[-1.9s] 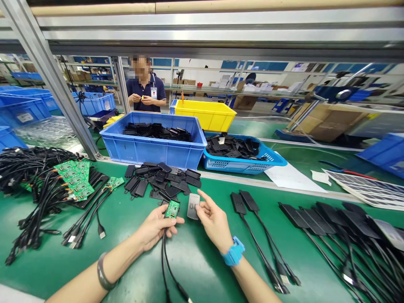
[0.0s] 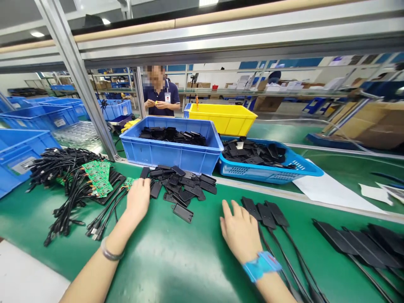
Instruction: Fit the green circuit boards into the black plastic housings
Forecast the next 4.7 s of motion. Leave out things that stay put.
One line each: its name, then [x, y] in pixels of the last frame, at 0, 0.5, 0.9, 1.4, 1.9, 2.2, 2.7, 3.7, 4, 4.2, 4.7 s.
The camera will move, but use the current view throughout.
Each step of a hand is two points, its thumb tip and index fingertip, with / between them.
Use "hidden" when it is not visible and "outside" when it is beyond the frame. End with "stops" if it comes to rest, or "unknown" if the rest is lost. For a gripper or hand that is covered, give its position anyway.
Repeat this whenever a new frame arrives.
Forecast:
green circuit board with cables: [134, 183] [133, 183] [175, 183] [205, 199] [186, 210] [185, 212] [184, 217] [181, 217] [177, 212] [173, 207] [175, 208]
black plastic housing: hidden hidden [155, 173] [155, 179] [180, 207] [182, 211] [183, 216] [181, 217] [177, 212] [173, 207] [175, 208]
left hand: [144, 190]/[150, 184] [121, 187]/[122, 183] [162, 191]/[161, 186] [157, 186]/[154, 174] [188, 222]/[187, 200] [189, 224]/[188, 199] [187, 211]/[186, 208] [185, 213]/[182, 209] [180, 207]/[179, 206] [179, 203]/[178, 204] [182, 205]/[181, 206]
right hand: [228, 216]/[225, 203] [206, 222]/[200, 212] [196, 228]/[183, 211] [212, 218]/[200, 218] [201, 227]/[195, 223] [200, 227]/[192, 223] [196, 231]/[191, 228] [190, 226]/[195, 238] [187, 228]/[189, 233] [189, 227]/[185, 212] [184, 202]/[182, 193]

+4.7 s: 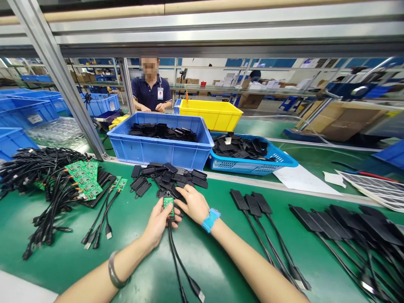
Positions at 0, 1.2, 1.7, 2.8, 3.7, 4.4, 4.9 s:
black plastic housing: [169, 206] [190, 224] [189, 225] [232, 198] stops
black plastic housing cover: [177, 193] [191, 224] [189, 224] hidden hidden hidden hidden
green circuit board with cables: [122, 183] [122, 183] [122, 183] [121, 183] [194, 203] [183, 211] [179, 215]
black plastic housing: hidden hidden hidden hidden [157, 187] [179, 210] [177, 215]
left hand: [175, 203]/[174, 203] [197, 252]/[197, 224] [198, 238]/[196, 214] [115, 191]/[115, 188] [155, 194]/[155, 194] [183, 217]/[183, 199] [181, 209]/[180, 206]
right hand: [177, 198]/[175, 190] [196, 216]/[198, 215] [196, 212]/[193, 223] [203, 216]/[196, 208] [201, 216]/[192, 207] [196, 225]/[186, 212] [184, 231]/[189, 238]

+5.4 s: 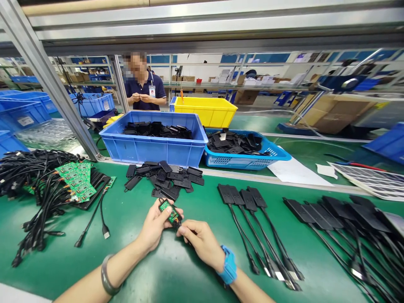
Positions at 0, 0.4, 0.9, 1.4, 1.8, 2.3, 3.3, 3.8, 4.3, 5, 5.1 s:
green circuit board with cables: [169, 211] [169, 212] [169, 213] [163, 204] [168, 204] [182, 212] hidden hidden hidden hidden hidden
black plastic housing: [169, 211] [169, 212] [169, 213] [163, 204] [169, 205] [181, 214] [182, 212] [217, 191] stops
black plastic housing cover: hidden hidden hidden [186, 184] [190, 187] [189, 216] [183, 211] hidden hidden hidden hidden
green circuit board with cables: [111, 181] [111, 181] [111, 181] [111, 181] [111, 181] [111, 181] [111, 181] [111, 181] [144, 192] [194, 210] [195, 207]
left hand: [173, 206]/[172, 203] [173, 205]/[172, 203] [173, 208]/[172, 205] [169, 199]/[169, 201] [181, 216]/[176, 200] [190, 241]/[190, 217] [191, 236]/[188, 204] [160, 200]/[166, 191] [117, 187]/[116, 185] [164, 211]/[167, 210] [164, 212]/[165, 212]
right hand: [178, 226]/[178, 240] [177, 224]/[177, 239] [177, 220]/[179, 237] [187, 189]/[187, 181] [192, 194]/[194, 186] [194, 209]/[188, 200] [180, 220]/[184, 196] [218, 200]/[215, 189] [196, 213]/[190, 205] [190, 210]/[183, 203] [195, 208]/[187, 205]

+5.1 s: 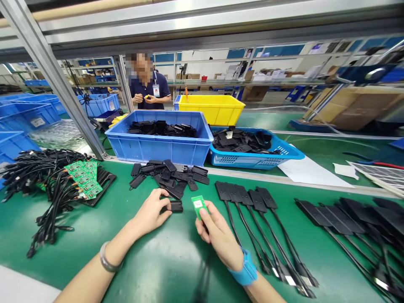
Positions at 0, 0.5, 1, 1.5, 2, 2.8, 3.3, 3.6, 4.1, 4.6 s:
green circuit board with cables: [199, 206] [181, 210] [179, 210] [175, 212] [174, 212] [169, 204] [174, 200] [180, 207] hidden hidden
black plastic housing: [174, 206] [175, 208] [178, 209] [175, 212] [175, 212] [170, 204] [173, 202] [179, 208] [185, 215] [189, 217]
black plastic housing cover: hidden hidden hidden hidden hidden hidden [189, 178] [191, 200] [186, 214] [188, 216]
left hand: [168, 210]/[170, 211] [181, 217]/[181, 201] [182, 209]/[183, 200] [180, 207]/[177, 202] [179, 207]/[176, 202] [174, 200]/[172, 202] [182, 210]/[174, 194] [190, 222]/[187, 208] [196, 232]/[194, 217] [194, 235]/[189, 201]
right hand: [199, 207]/[192, 204] [193, 219]/[187, 212] [191, 221]/[181, 211] [183, 224]/[189, 236] [181, 223]/[187, 234] [179, 221]/[185, 231] [194, 186]/[190, 181] [197, 201]/[193, 186] [191, 209]/[193, 204] [194, 203]/[188, 201]

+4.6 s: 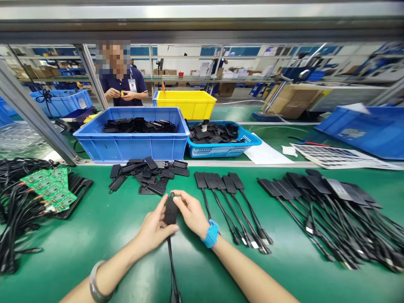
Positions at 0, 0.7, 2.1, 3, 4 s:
black plastic housing: [218, 181] [218, 181] [218, 181] [218, 181] [202, 213]
black plastic housing: [210, 180] [196, 192] [181, 228] [286, 188] hidden
black plastic housing: [200, 180] [187, 194] [178, 232] [277, 187] hidden
black plastic housing: [170, 210] [179, 198] [176, 239] [276, 189] [276, 188]
black housing with cables: [229, 183] [229, 183] [229, 183] [229, 183] [196, 195]
black housing with cables: [237, 181] [237, 181] [237, 181] [237, 181] [201, 188]
left hand: [177, 226]/[171, 195] [168, 217]/[172, 199] [169, 237]/[178, 208] [166, 228]/[171, 204] [166, 230]/[176, 208]
right hand: [175, 197]/[170, 195] [179, 202]/[179, 184] [167, 250]/[180, 206] [266, 193]/[276, 181] [192, 203]/[195, 182]

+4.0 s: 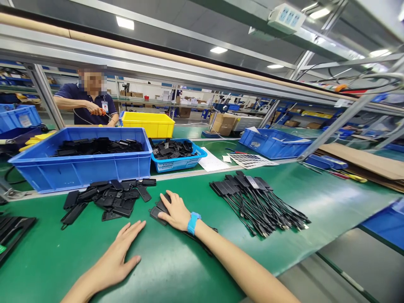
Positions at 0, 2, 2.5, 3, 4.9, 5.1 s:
green circuit board panel with cables: outside outside outside outside hidden [138, 225]
left hand: [135, 252]/[144, 224] [41, 224]/[48, 215] outside [7, 231]/outside outside [13, 207]/[1, 194]
right hand: [159, 215]/[162, 195] [136, 257]/[126, 247] unknown

